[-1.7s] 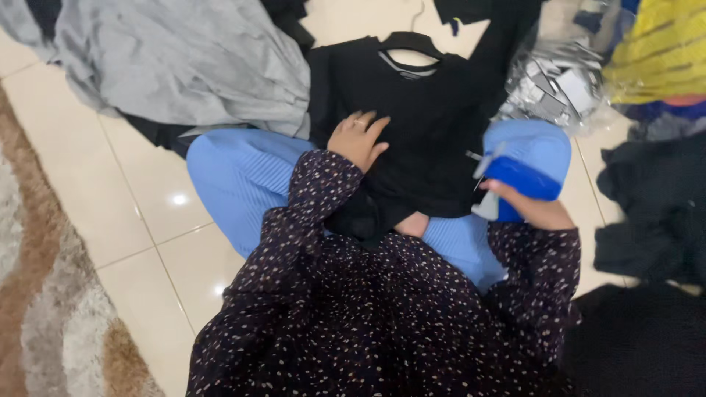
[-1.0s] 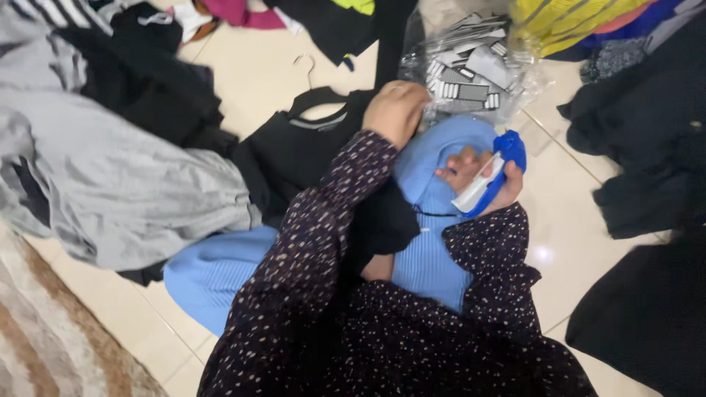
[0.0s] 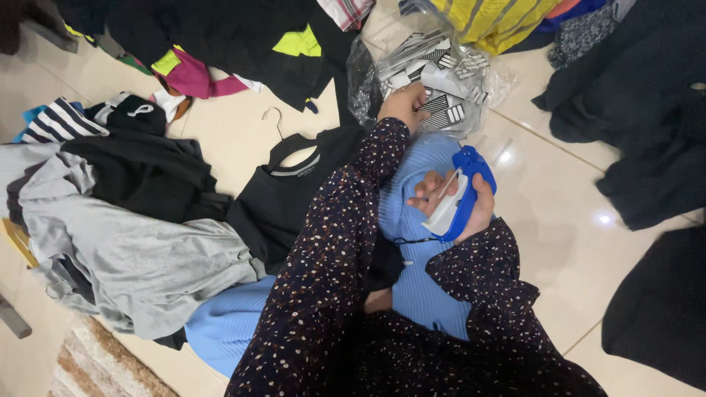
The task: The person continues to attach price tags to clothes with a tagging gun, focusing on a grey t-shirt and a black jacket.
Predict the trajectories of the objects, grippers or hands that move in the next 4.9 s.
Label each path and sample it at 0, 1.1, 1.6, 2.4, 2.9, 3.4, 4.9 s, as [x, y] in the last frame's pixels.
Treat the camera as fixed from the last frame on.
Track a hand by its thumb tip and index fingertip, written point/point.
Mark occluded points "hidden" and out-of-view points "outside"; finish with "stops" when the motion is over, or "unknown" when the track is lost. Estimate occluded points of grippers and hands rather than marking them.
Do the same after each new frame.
blue tagging gun: [469, 190] [467, 192] [461, 187] [359, 330] [344, 344] [360, 284] [418, 234]
black long-sleeved shirt on a hanger: [281, 207] [281, 207] [281, 207] [281, 207] [281, 207] [302, 230] [373, 226]
striped price tag: hidden [426, 97] [422, 98] [290, 319] [288, 357] [333, 275] [397, 230]
left hand: [428, 120]/[423, 110] [426, 115]/[420, 96] [414, 112]/[417, 109] [299, 329]/[278, 308] [292, 358]/[279, 350] [335, 317]/[332, 302] [320, 270]/[322, 261]
right hand: [479, 182]/[452, 204] [478, 183]/[454, 205] [474, 181]/[451, 201] [340, 337]/[339, 331] [329, 351]/[328, 334] [353, 297]/[353, 295] [422, 231]/[419, 250]

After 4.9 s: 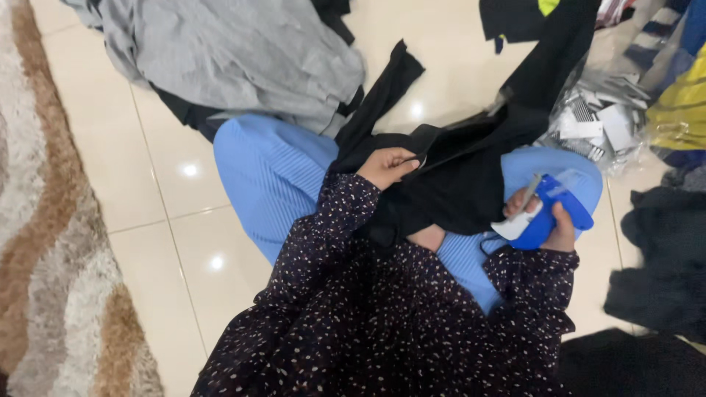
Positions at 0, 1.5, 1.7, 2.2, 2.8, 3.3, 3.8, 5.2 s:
blue tagging gun: [549, 207] [471, 159] [470, 204] [525, 211] [561, 211] [565, 217] [562, 207] [503, 133]
black long-sleeved shirt on a hanger: [452, 176] [404, 176] [414, 174] [418, 180] [436, 171] [438, 137] [446, 144] [445, 174]
striped price tag: [529, 193] [447, 144] [449, 191] [495, 205] [549, 189] [553, 193] [549, 187] hidden
left hand: [418, 171]/[419, 166] [382, 154]/[393, 147] [387, 154]/[393, 142] [394, 150]/[394, 131] [410, 163]/[418, 141] [420, 50]/[427, 20] [468, 97]/[453, 73] [467, 125]/[501, 118]
right hand: [561, 208]/[530, 220] [476, 154]/[453, 176] [478, 206]/[454, 226] [533, 216]/[502, 225] [576, 214]/[542, 220] [578, 220]/[544, 224] [580, 211]/[545, 219] [473, 139]/[490, 144]

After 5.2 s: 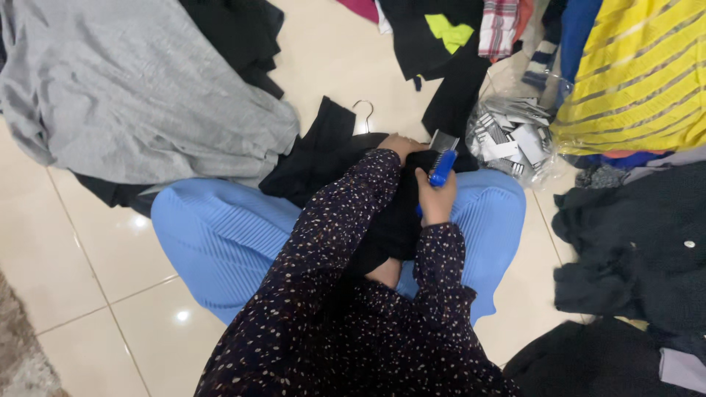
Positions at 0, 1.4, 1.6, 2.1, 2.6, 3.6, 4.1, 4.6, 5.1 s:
blue tagging gun: [442, 168] [453, 189] [474, 205] [538, 268] [590, 319] [525, 287] [475, 278] [455, 284] [451, 285]
black long-sleeved shirt on a hanger: [399, 204] [385, 227] [395, 227] [430, 245] [488, 249] [446, 237] [452, 219] [452, 224] [450, 225]
striped price tag: hidden [443, 171] [457, 182] [523, 227] [581, 283] [493, 256] [441, 251] [424, 269] [418, 269]
left hand: [410, 160]/[439, 151] [443, 191]/[441, 181] [437, 201]/[440, 185] [482, 211]/[492, 214] [497, 219]/[471, 210] [386, 254]/[407, 218] [381, 242]/[394, 221] [389, 239]/[401, 239] [392, 245]/[403, 243]
right hand: [418, 176]/[433, 178] [429, 197]/[439, 190] [448, 199]/[466, 194] [521, 265]/[505, 241] [563, 309]/[572, 304] [506, 284]/[498, 283] [472, 284]/[449, 285] [450, 294]/[432, 302] [444, 295]/[428, 303]

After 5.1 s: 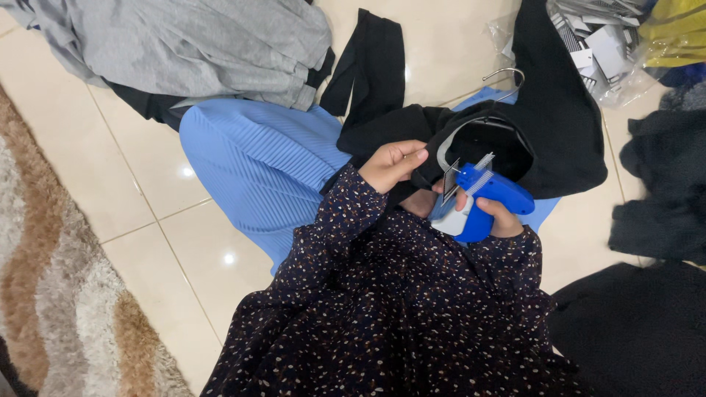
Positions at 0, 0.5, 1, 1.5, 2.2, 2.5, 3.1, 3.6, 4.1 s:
blue tagging gun: [487, 197] [485, 196] [482, 196] [482, 195] [486, 201] [486, 200] [482, 202] [475, 205] [473, 208]
striped price tag: [450, 181] [448, 180] [446, 182] [445, 182] [453, 179] [453, 179] [451, 181] [439, 192] [440, 188]
left hand: [423, 161]/[436, 160] [430, 160]/[445, 160] [436, 164]/[449, 164] [435, 168]/[443, 163] [439, 169]/[447, 164] [440, 171]/[448, 166] [442, 175]/[446, 168] [437, 181]/[430, 187] [445, 187]/[434, 185]
right hand: [478, 207]/[458, 218] [475, 204]/[458, 216] [477, 204]/[455, 214] [471, 196]/[452, 200] [484, 206]/[451, 215] [483, 206]/[451, 216] [480, 206]/[448, 215] [474, 212]/[442, 225] [460, 213]/[435, 218]

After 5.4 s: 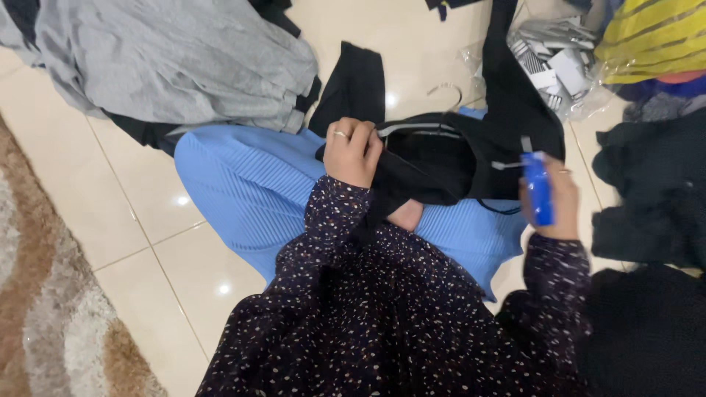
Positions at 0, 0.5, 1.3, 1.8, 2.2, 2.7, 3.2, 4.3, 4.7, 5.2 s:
blue tagging gun: [536, 187] [505, 186] outside outside outside outside [393, 112] outside [386, 8] outside
black long-sleeved shirt on a hanger: [447, 160] [441, 162] [462, 52] [459, 32] [414, 85] [410, 40] outside outside [160, 0] outside
left hand: [373, 136]/[373, 134] [398, 159]/[386, 140] outside outside [342, 19]/[293, 8] outside outside unknown
right hand: [524, 186]/[540, 163] [515, 178]/[518, 180] outside outside outside outside [369, 129]/[372, 113] [228, 15]/[239, 9] [359, 25]/[366, 20] outside/[476, 3]

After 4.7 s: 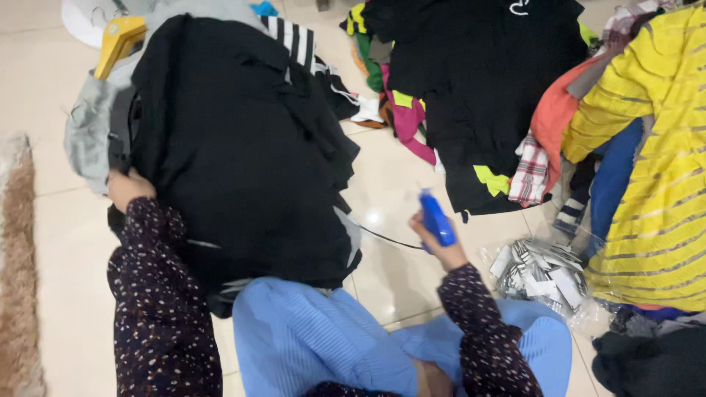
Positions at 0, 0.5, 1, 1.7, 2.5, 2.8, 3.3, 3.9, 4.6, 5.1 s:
blue tagging gun: [436, 221] [527, 229] [564, 236] [554, 233] [582, 233] [581, 231] [567, 227] [565, 224] [547, 249] [580, 314]
black long-sleeved shirt on a hanger: [232, 154] [215, 153] stops
black jacket with white logo: [480, 61] [480, 61] [480, 61] [477, 72] [468, 111] [464, 119] [464, 119] [468, 121] [495, 130] [523, 233]
left hand: [129, 171]/[120, 178] [346, 135]/[345, 129] [489, 134]/[462, 138] [479, 121]/[449, 123] [473, 202]/[452, 193] [455, 197]/[433, 205] [406, 81]/[395, 18] [410, 84]/[400, 48] [398, 149]/[380, 133] [266, 283]/[227, 263]
right hand: [412, 227]/[417, 224] [511, 221]/[501, 227] [548, 226]/[540, 226] [537, 221]/[530, 225] [574, 223]/[559, 223] [574, 221]/[558, 222] [559, 218]/[545, 219] [553, 213]/[543, 215] [541, 238]/[522, 240] [570, 297]/[552, 293]

